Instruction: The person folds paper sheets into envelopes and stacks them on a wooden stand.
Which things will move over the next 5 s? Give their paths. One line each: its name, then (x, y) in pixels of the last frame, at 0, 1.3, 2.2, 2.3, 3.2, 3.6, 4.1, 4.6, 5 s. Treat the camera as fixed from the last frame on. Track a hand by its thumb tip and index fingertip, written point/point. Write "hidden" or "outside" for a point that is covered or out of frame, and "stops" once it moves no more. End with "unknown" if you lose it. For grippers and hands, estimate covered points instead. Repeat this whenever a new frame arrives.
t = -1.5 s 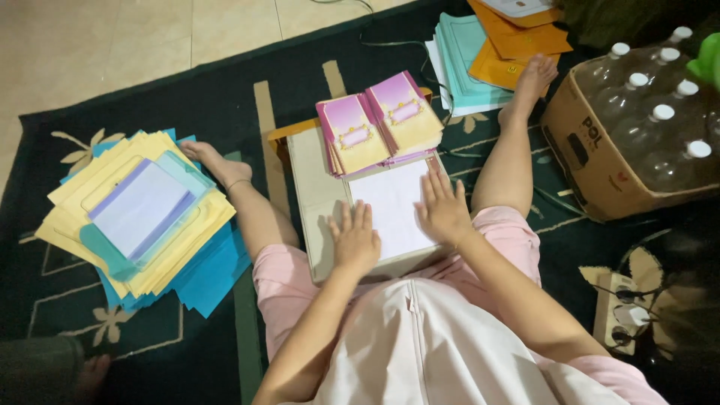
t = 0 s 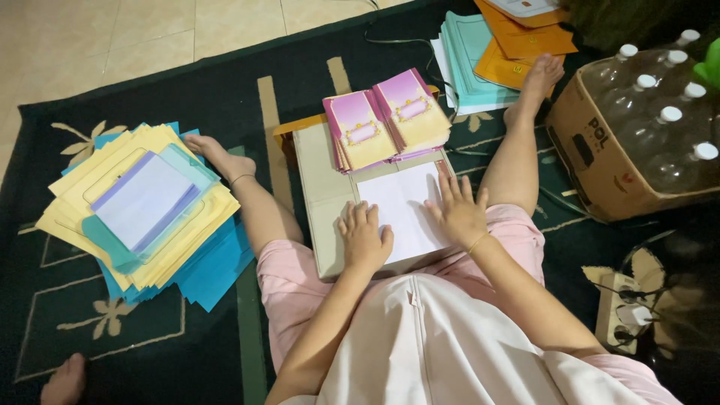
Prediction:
pink and yellow paper envelope: (403, 211) (384, 217) (385, 218) (386, 218) (382, 212) stops
left hand: (389, 227)/(375, 207) (380, 233)/(371, 209) (383, 235)/(374, 210) (383, 234)/(374, 210) (387, 250)/(381, 220) (380, 209)/(372, 186) (376, 207)/(368, 184) (373, 233)/(359, 209) (375, 236)/(358, 210)
right hand: (427, 199)/(440, 174) (376, 204)/(376, 178) (391, 231)/(386, 205) (381, 208)/(380, 183) (392, 235)/(388, 209) (394, 234)/(390, 208) (394, 234)/(390, 208) (392, 231)/(390, 206) (377, 222)/(379, 194)

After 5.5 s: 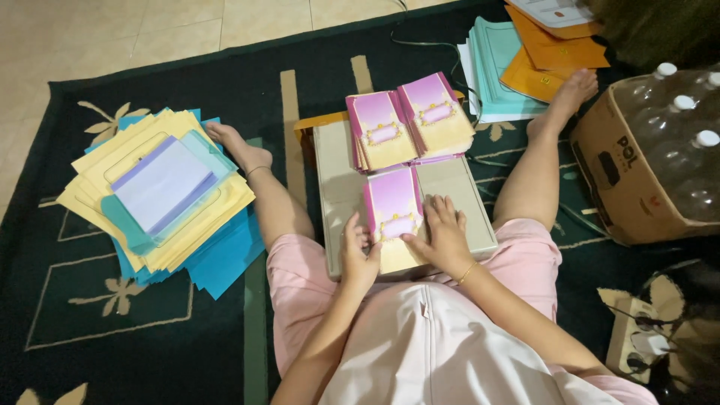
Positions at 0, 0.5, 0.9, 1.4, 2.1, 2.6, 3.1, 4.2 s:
pink and yellow paper envelope: (396, 220) (379, 133) (379, 142) hidden hidden hidden hidden hidden
stack of pink and yellow envelopes: (380, 132) (380, 132) (375, 133) (377, 147) (380, 202) (376, 183) (375, 180) (352, 192)
stack of pink and yellow envelopes: (435, 116) (435, 116) (435, 116) (435, 116) (435, 116) (430, 120) (425, 127) (449, 162)
left hand: (380, 245)/(355, 213) (372, 160)/(351, 138) (376, 158)/(364, 160) (375, 183)/(364, 171) (381, 221)/(349, 187) (376, 204)/(361, 186) (377, 205)/(361, 188) (364, 210)/(341, 198)
right hand: (403, 235)/(424, 206) (390, 149)/(407, 128) (390, 157)/(405, 151) (397, 168)/(416, 130) (405, 214)/(409, 176) (447, 114)/(470, 107) (424, 149)/(448, 137) (455, 183)/(468, 170)

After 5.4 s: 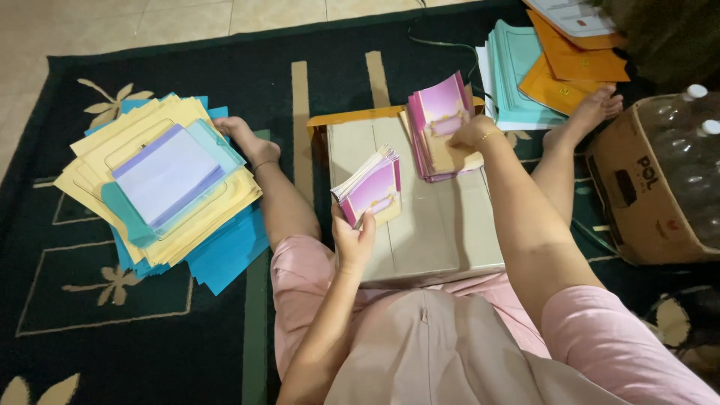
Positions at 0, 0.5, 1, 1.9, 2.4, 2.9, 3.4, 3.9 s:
stack of pink and yellow envelopes: (370, 189) (393, 162) (423, 160) (427, 166) (430, 162) (421, 181) (410, 233) (422, 244)
stack of pink and yellow envelopes: (443, 128) (444, 131) (457, 129) (458, 111) (459, 111) (453, 134) (459, 191) (433, 227)
left hand: (373, 213)/(350, 198) (386, 162)/(381, 159) (412, 156)/(407, 159) (417, 161)/(411, 155) (424, 157)/(416, 156) (416, 175)/(407, 180) (409, 247)/(388, 224) (420, 251)/(379, 199)
right hand: (443, 153)/(466, 137) (437, 160)/(460, 144) (446, 164)/(459, 159) (455, 153)/(465, 139) (462, 152)/(475, 142) (449, 179)/(458, 164) (457, 239)/(470, 200) (494, 238)/(449, 191)

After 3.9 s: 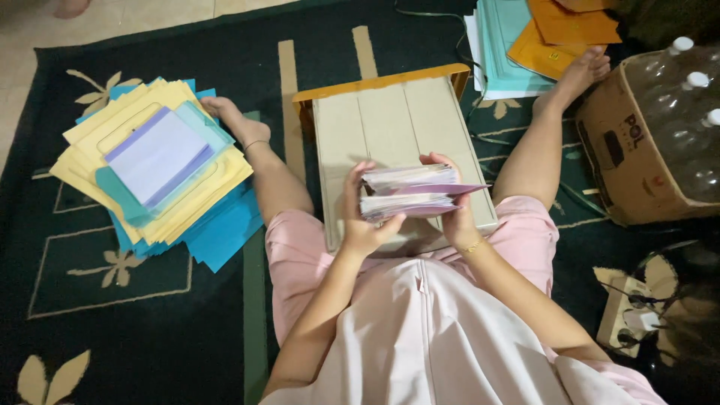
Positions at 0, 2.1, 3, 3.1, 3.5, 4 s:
stack of pink and yellow envelopes: (407, 206) (406, 194) (402, 192) (402, 194) (388, 162) (383, 126)
stack of pink and yellow envelopes: (411, 180) (404, 166) (399, 168) (398, 169) (388, 162) (383, 130)
left hand: (406, 213)/(363, 165) (407, 207)/(381, 173) (399, 216)/(373, 188) (398, 214)/(372, 187) (388, 176)/(368, 166) (383, 122)/(369, 135)
right hand: (474, 191)/(432, 155) (465, 153)/(424, 145) (436, 178)/(420, 172) (436, 176)/(420, 169) (423, 162)/(413, 151) (386, 130)/(403, 129)

